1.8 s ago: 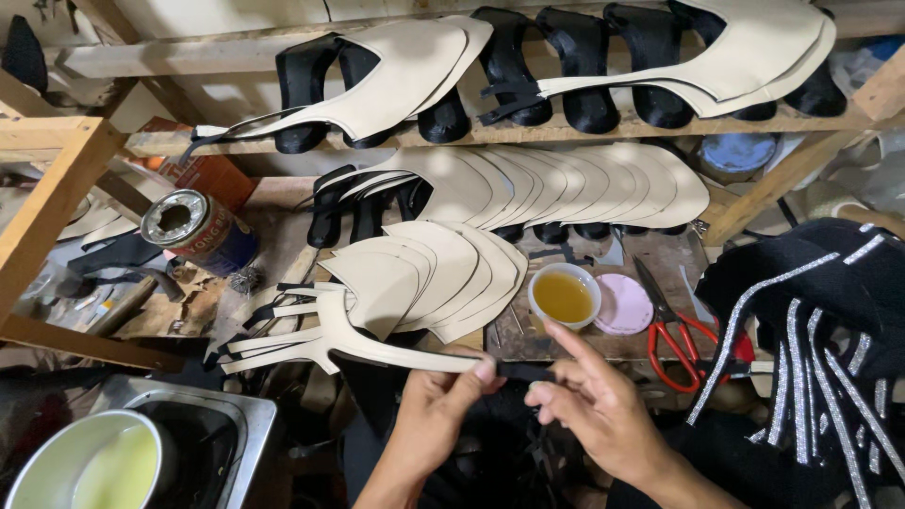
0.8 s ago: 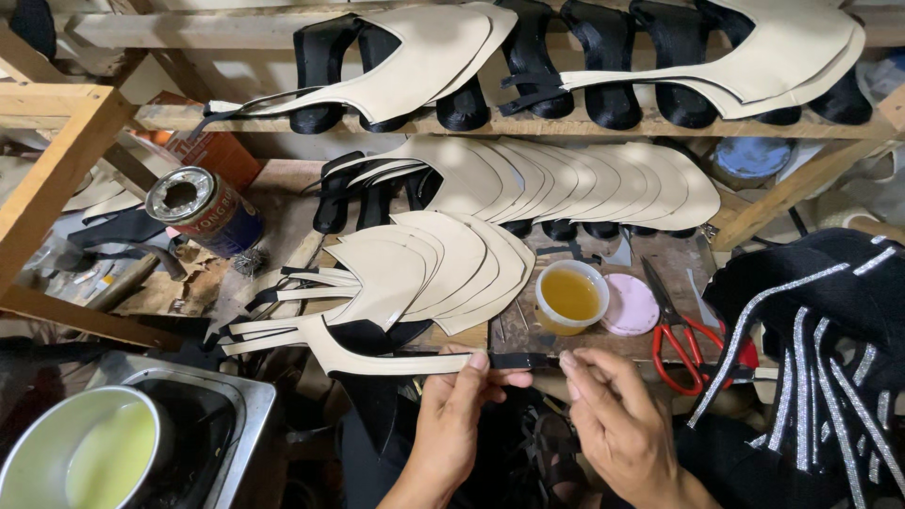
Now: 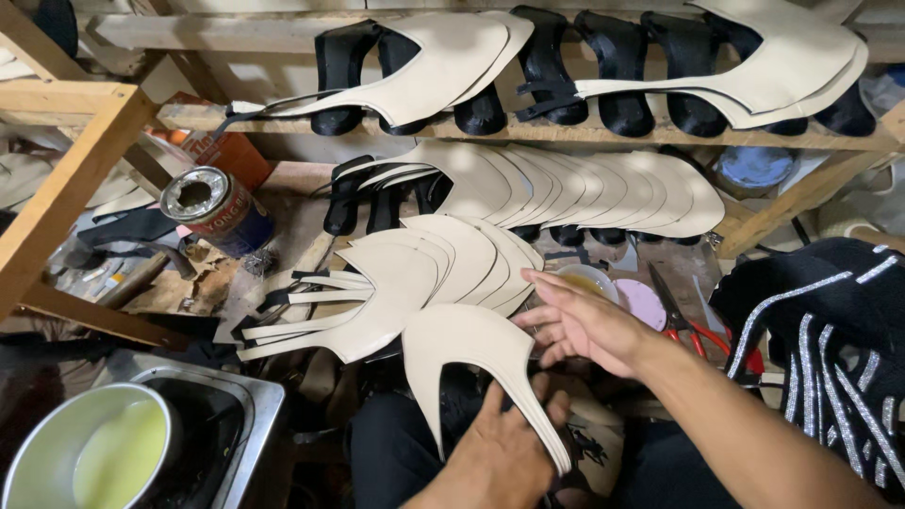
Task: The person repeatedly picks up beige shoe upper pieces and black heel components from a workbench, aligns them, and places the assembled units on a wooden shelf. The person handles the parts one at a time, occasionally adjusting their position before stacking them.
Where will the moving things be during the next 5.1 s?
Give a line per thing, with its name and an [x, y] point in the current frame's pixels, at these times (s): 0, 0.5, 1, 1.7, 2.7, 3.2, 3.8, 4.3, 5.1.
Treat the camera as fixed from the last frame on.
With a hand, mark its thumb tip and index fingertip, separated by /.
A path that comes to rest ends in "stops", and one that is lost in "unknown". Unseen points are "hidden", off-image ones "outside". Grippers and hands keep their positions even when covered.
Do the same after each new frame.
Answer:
beige shoe upper with black strap tip: [460, 339] [481, 324] [510, 248] [713, 22] [784, 33] stops
beige shoe upper with black strap tip: [438, 66] [438, 66] [438, 66] [438, 66] [432, 51] [308, 96] [313, 279] [374, 318] [344, 290]
beige shoe upper with black strap tip: [515, 40] [515, 40] [515, 40] [515, 40] [500, 34] [541, 99] [508, 198] [502, 237] [539, 265]
left hand: [548, 471]/[557, 431] [512, 404]/[522, 379] [480, 330]/[483, 302] [426, 168]/[418, 113] [410, 84]/[390, 36] [381, 177]/[388, 172] [321, 326]/[324, 298] [403, 343]/[433, 339] [394, 285]/[429, 286]
right hand: [542, 290]/[526, 274] [518, 312]/[505, 235] [528, 252]/[520, 165] outside [632, 176]/[625, 124] [576, 302]/[577, 238] [537, 228]/[599, 173] [534, 251]/[561, 185] [532, 348]/[516, 302]

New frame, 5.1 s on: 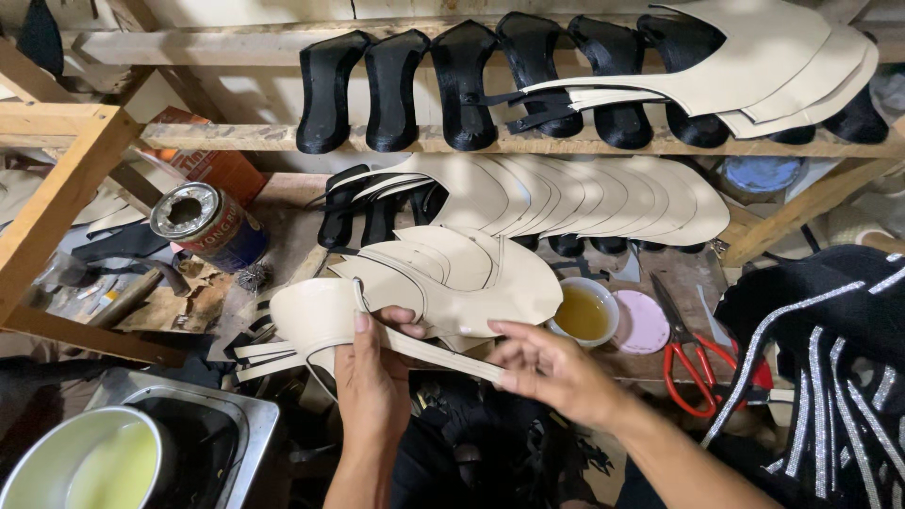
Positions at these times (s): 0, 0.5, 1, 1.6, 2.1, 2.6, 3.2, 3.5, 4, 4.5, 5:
beige shoe upper with black strap tip: [318, 314] [326, 343] [339, 361] [344, 361] [358, 370] [496, 423] [452, 354] [494, 362] [580, 73] [676, 48] [702, 67]
left hand: [359, 316]/[398, 314] [472, 368]/[468, 368] [458, 361]/[460, 363] [465, 360]/[469, 367] [504, 401]/[493, 403] [561, 485]/[561, 473] [482, 400]/[493, 403] [499, 413]/[499, 399] [344, 234]/[343, 188] [380, 196]/[374, 155] [471, 310]/[465, 275]
right hand: [506, 375]/[491, 325] [558, 348]/[572, 312] [581, 357]/[595, 359] [570, 398]/[556, 371] [576, 386]/[565, 349] [492, 410]/[507, 309] [540, 403]/[554, 297] [541, 357]/[530, 263] [630, 55]/outside [716, 19]/outside [676, 82]/[706, 9]

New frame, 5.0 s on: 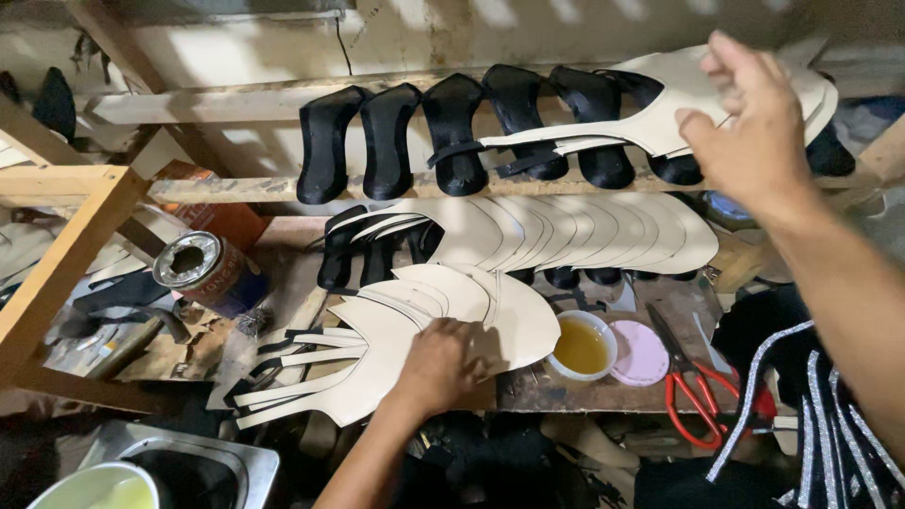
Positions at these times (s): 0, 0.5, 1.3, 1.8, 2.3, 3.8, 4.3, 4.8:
beige shoe upper with black strap tip: [509, 325] [490, 283] [469, 411] [409, 456] [416, 468] [437, 422] [436, 425] [431, 428]
left hand: [484, 358]/[476, 320] [474, 312]/[469, 300] outside outside/[546, 500] [488, 438]/[500, 424] [573, 422]/[571, 426] [560, 408]/[562, 410] [548, 407]/[549, 409]
right hand: [683, 121]/[709, 50] [613, 394]/[612, 334] [549, 462]/[550, 329] [588, 411]/[595, 374] [627, 436]/[606, 408] [623, 457]/[626, 402] [629, 454]/[602, 425] [634, 458]/[610, 431]

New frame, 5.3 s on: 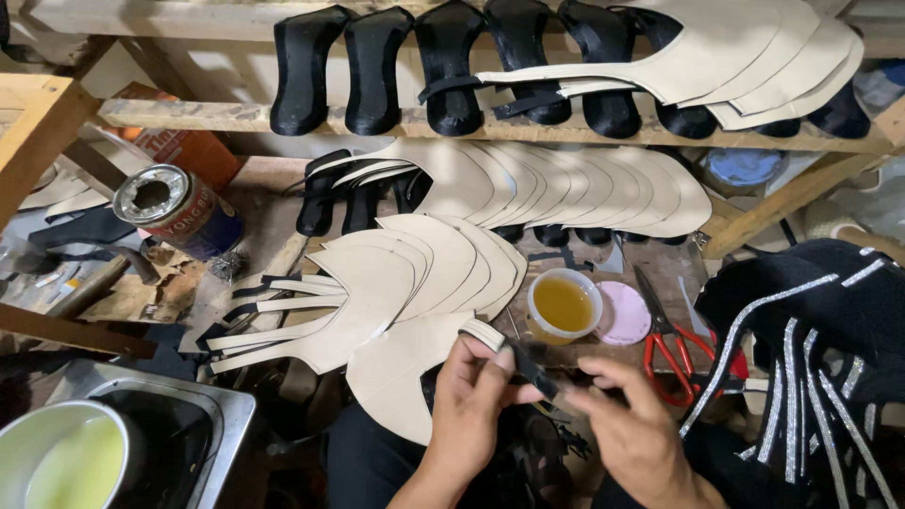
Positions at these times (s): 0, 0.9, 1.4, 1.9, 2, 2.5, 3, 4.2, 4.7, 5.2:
beige shoe upper with black strap tip: [396, 368] [457, 378] [488, 354] [581, 95] [602, 51] [656, 37] [670, 57] stops
beige shoe upper with black strap tip: [373, 294] [373, 294] [373, 294] [373, 294] [373, 294] [373, 294] [367, 288] [353, 284] [360, 292] [371, 283]
left hand: [511, 356]/[511, 359] [444, 425]/[448, 377] [480, 407]/[485, 384] [397, 268]/[410, 229] [392, 206]/[405, 173] [418, 75]/[425, 31] [359, 297]/[335, 285] [351, 328]/[327, 326] [357, 336]/[330, 322] [372, 328]/[366, 315]
right hand: [590, 402]/[574, 378] [500, 422]/[500, 336] [530, 376]/[531, 261] [624, 88]/outside [645, 34]/outside outside [591, 244]/[587, 204] [521, 390]/[507, 344] [480, 402]/[469, 362] [477, 392]/[472, 323]

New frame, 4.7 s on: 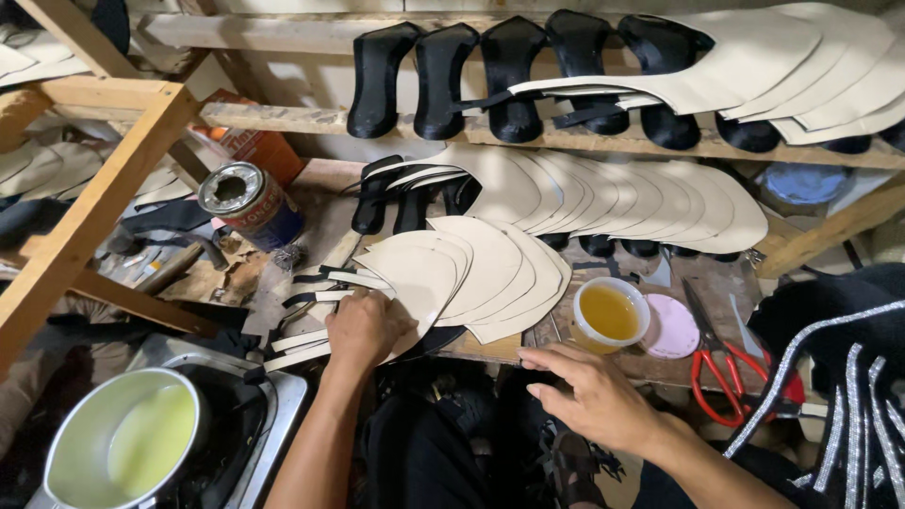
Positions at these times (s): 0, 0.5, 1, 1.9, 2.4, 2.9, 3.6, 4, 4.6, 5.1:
beige shoe upper with black strap tip: [413, 286] [428, 275] [502, 278] [455, 273] [462, 269] [458, 267] [454, 267] [454, 266] [470, 271] [566, 350]
left hand: [411, 325]/[387, 311] [431, 315]/[423, 304] [520, 394]/[519, 393] [533, 427]/[536, 411] [545, 437]/[553, 436] [554, 400]/[567, 399] [557, 404]/[570, 401] [544, 397]/[555, 387] [518, 356]/[513, 318] [541, 465]/[577, 427]
right hand: [534, 394]/[523, 354] [531, 384]/[529, 316] [552, 346]/[587, 255] [587, 334]/[598, 304] [601, 354]/[614, 324] [612, 473]/[593, 438] [606, 459]/[580, 436] [607, 452]/[583, 439] [619, 416]/[607, 383] [585, 307]/[594, 244]

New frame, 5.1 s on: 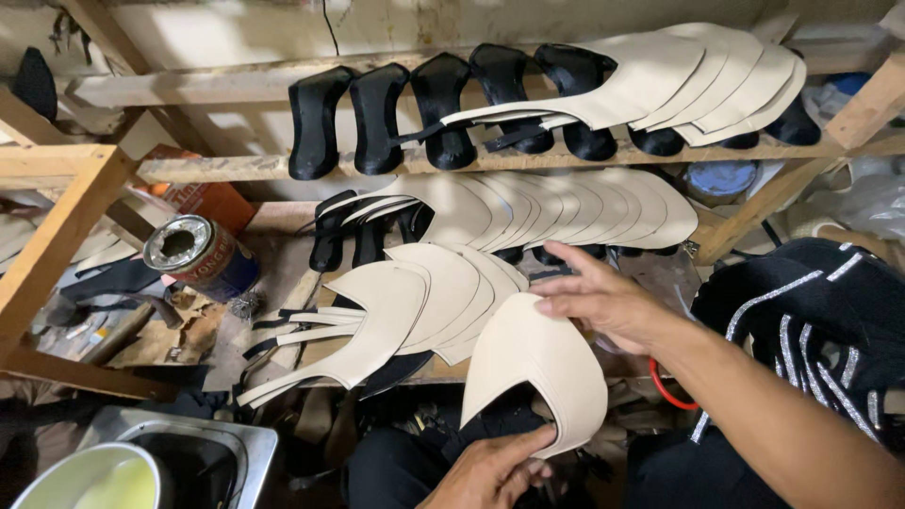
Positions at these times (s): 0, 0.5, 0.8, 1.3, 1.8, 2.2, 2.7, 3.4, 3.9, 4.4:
beige shoe upper with black strap tip: [534, 353] [533, 120] [588, 68] [622, 86] stops
beige shoe upper with black strap tip: [385, 314] [385, 314] [385, 314] [381, 291] [378, 289] [416, 316] [504, 315] [463, 239] [445, 255] [455, 262]
left hand: [525, 470]/[553, 427] [336, 344]/[307, 292] [338, 357]/[313, 316] [377, 348]/[352, 331] [389, 338]/[363, 338] [403, 339]/[408, 334] [480, 401]/[484, 403] [520, 424]/[511, 427] [522, 385]/[535, 389] [543, 391]/[552, 404]
right hand: [544, 308]/[546, 249] [578, 94]/[593, 14] [631, 35]/outside [607, 142]/[617, 95] [578, 350]/[571, 314] [528, 386]/[522, 333] [514, 333]/[537, 253] [493, 252]/[509, 191] [564, 413]/[547, 386] [584, 442]/[560, 420]

